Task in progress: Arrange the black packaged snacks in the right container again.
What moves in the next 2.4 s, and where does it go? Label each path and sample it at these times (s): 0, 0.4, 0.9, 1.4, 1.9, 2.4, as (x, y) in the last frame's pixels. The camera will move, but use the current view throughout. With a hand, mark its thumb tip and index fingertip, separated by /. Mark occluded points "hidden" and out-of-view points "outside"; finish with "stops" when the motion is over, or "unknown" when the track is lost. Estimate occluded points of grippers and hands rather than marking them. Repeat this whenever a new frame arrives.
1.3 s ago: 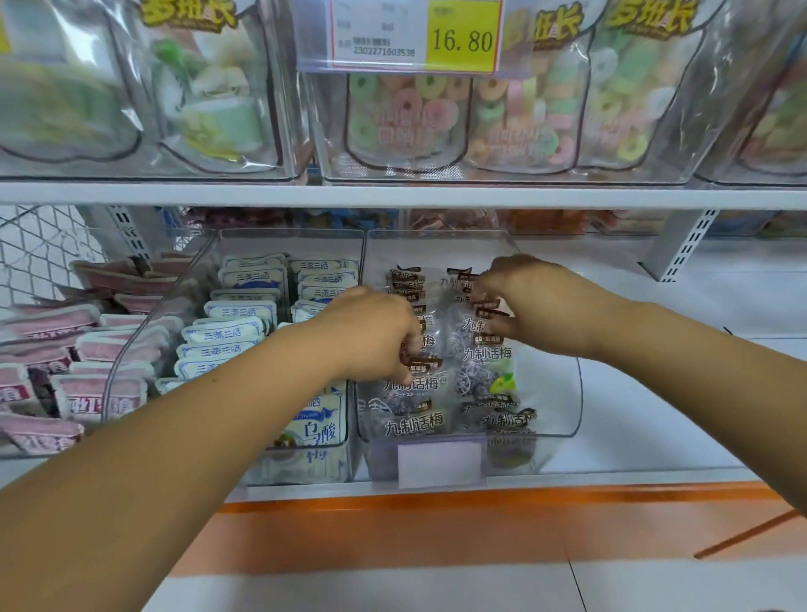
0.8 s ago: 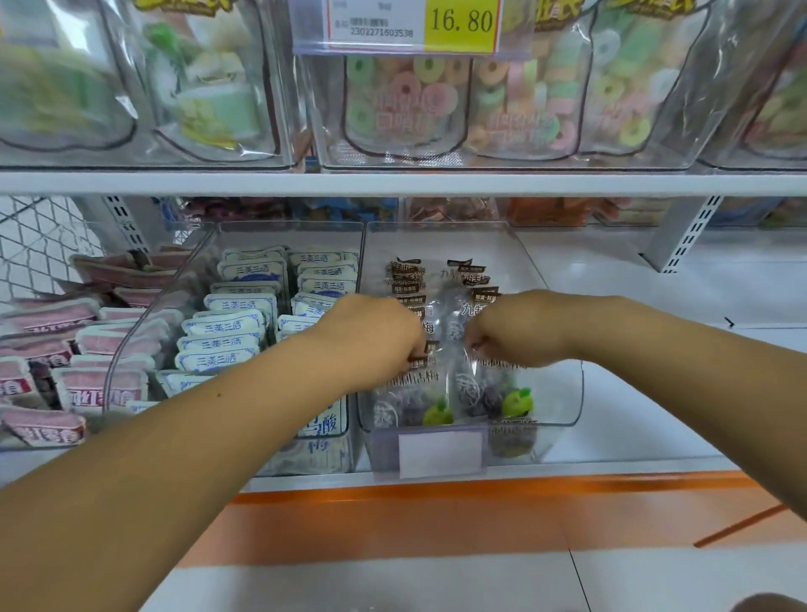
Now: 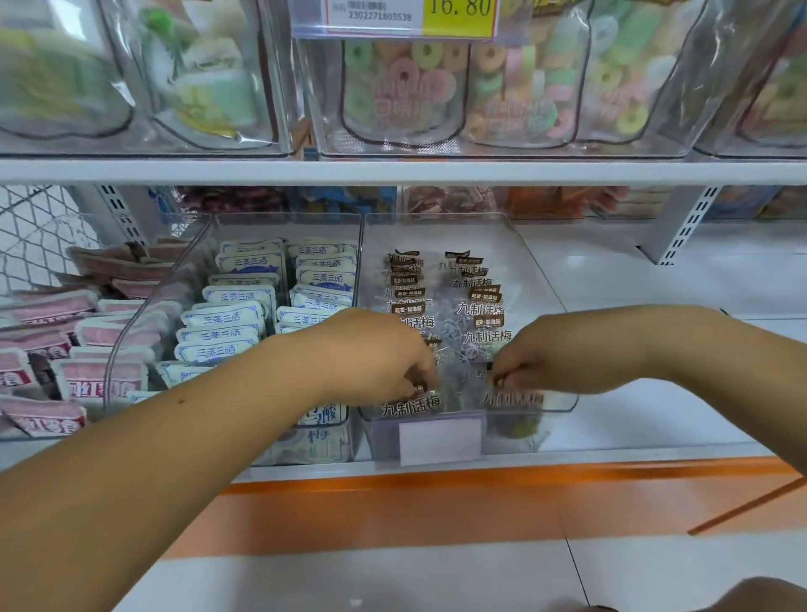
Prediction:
black-labeled clear plum snack packet: (513, 403) (507, 384) stops
left hand: (418, 387)/(443, 379) (417, 383)/(434, 350) (418, 386)/(422, 355) (434, 374)/(434, 314) (444, 378)/(442, 311) (435, 377)/(429, 298)
right hand: (505, 384)/(499, 396) (502, 376)/(497, 353) (437, 323)/(427, 297) (472, 307)/(453, 282) (464, 303)/(477, 304) (478, 313)/(476, 277)

